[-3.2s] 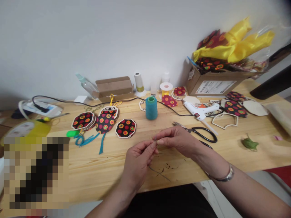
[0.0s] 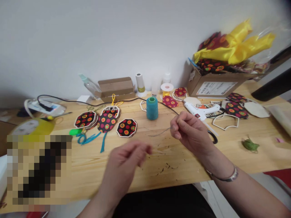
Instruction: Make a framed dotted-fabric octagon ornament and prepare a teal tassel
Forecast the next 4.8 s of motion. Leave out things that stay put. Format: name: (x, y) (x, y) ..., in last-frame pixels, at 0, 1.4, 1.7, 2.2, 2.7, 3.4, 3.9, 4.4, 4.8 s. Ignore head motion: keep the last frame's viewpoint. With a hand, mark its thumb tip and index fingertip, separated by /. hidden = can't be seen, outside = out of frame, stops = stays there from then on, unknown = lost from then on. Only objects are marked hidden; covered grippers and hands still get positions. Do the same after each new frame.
black-handled scissors: (211, 136) (211, 136) (211, 136) (211, 136) (211, 136) (211, 136) (211, 136) (190, 134) (190, 135)
thin bunch of teal thread strands: (166, 130) (151, 160) (151, 161) (150, 160) (151, 163) (150, 157) stops
right hand: (178, 121)/(182, 125) (164, 200)/(169, 202) (165, 206)/(171, 205) (174, 150)/(170, 164) (152, 137)/(147, 134) (153, 121)/(154, 125) (153, 123)/(154, 126) (195, 138)/(189, 135) (198, 139)/(190, 129)

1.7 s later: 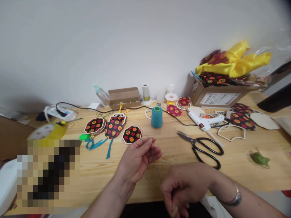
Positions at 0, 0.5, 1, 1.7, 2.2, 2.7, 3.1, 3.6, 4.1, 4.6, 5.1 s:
black-handled scissors: (197, 145) (197, 145) (197, 145) (197, 145) (197, 145) (195, 144) (195, 145) (176, 122) (159, 103) (159, 96) (153, 94)
teal thread spool: (157, 117) (157, 117) (157, 117) (157, 117) (157, 117) (157, 117) (157, 117) (157, 117) (157, 116) (159, 108) (154, 105)
thin bunch of teal thread strands: (157, 169) (156, 168) (156, 171) (156, 165) (155, 164) stops
left hand: (154, 140)/(154, 140) (157, 139)/(157, 140) (162, 144)/(161, 151) (163, 134)/(161, 138) (160, 136)/(160, 138) (160, 136)/(160, 138) (159, 135)/(159, 136) (158, 135)/(158, 137) (159, 136)/(160, 140) (160, 136)/(160, 139) (157, 134)/(157, 136)
right hand: (171, 217)/(176, 217) (180, 158)/(175, 173) (158, 145)/(153, 142) (159, 129)/(160, 133) (159, 131)/(160, 134) (201, 148)/(195, 145) (204, 149)/(195, 138) (170, 130)/(174, 134) (160, 113)/(164, 108) (160, 104)/(163, 101) (157, 103)/(159, 99)

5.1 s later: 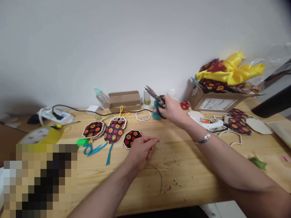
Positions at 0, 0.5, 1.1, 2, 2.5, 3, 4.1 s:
black-handled scissors: (158, 100) (185, 144) (172, 142) (174, 142) (176, 142) (176, 143) (188, 150)
left hand: (160, 139)/(160, 141) (158, 136)/(157, 138) (157, 135)/(157, 136) (159, 136)/(159, 137) (160, 136)/(159, 138) (161, 136)/(159, 138) (150, 130)/(150, 131)
right hand: (159, 107)/(162, 103) (182, 150)/(183, 154) (168, 144)/(175, 156) (168, 147)/(177, 156) (170, 149)/(179, 155) (170, 150)/(181, 155) (194, 153)/(195, 154)

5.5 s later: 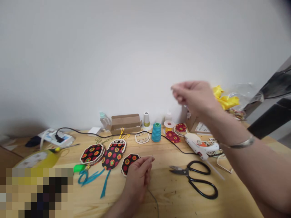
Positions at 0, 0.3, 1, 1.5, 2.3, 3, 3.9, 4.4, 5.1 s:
left hand: (154, 157)/(154, 160) (154, 158)/(154, 160) (156, 159)/(156, 163) (151, 156)/(151, 159) (158, 161)/(157, 164) (158, 161)/(156, 163) (158, 161)/(158, 164) (160, 162)/(159, 169) (161, 164)/(163, 169)

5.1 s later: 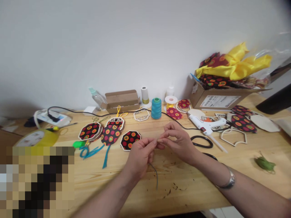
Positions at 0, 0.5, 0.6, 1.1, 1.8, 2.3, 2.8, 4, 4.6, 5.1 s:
thin bunch of teal thread strands: (155, 170) (156, 170) (156, 170) (156, 171) (156, 170) (156, 170) (156, 170) (167, 125) (161, 136) (156, 154)
left hand: (159, 140)/(161, 144) (160, 140)/(159, 146) (160, 140)/(159, 146) (162, 142)/(161, 150) (163, 142)/(163, 147) (160, 139)/(159, 145) (159, 140)/(158, 146) (152, 138)/(151, 130) (162, 144)/(159, 150) (158, 139)/(159, 141)
right hand: (160, 139)/(160, 141) (162, 133)/(161, 137) (163, 130)/(160, 136) (160, 139)/(161, 143) (162, 132)/(167, 138) (159, 137)/(160, 143) (158, 139)/(156, 142) (183, 113)/(183, 117) (163, 153)/(161, 159) (163, 178)/(163, 186)

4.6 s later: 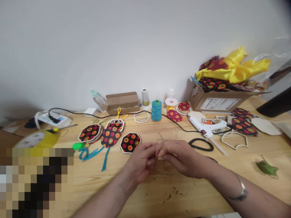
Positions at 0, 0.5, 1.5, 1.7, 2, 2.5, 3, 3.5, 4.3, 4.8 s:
thin bunch of teal thread strands: (161, 138) (156, 157) (158, 170) (158, 170) (156, 183) (156, 186) (157, 187) stops
left hand: (162, 146)/(159, 153) (158, 142)/(159, 144) (161, 144)/(161, 150) (160, 144)/(159, 148) (160, 143)/(159, 148) (165, 149)/(165, 155) (164, 150)/(161, 160) (164, 150)/(166, 156) (163, 146)/(164, 150) (161, 145)/(162, 148)
right hand: (163, 156)/(161, 162) (163, 182)/(163, 191) (167, 206)/(169, 217) (170, 213)/outside (165, 140)/(160, 134) (173, 128)/(167, 116) (165, 150)/(153, 146) (165, 145)/(162, 150) (171, 130)/(167, 129) (202, 156)/(191, 147)

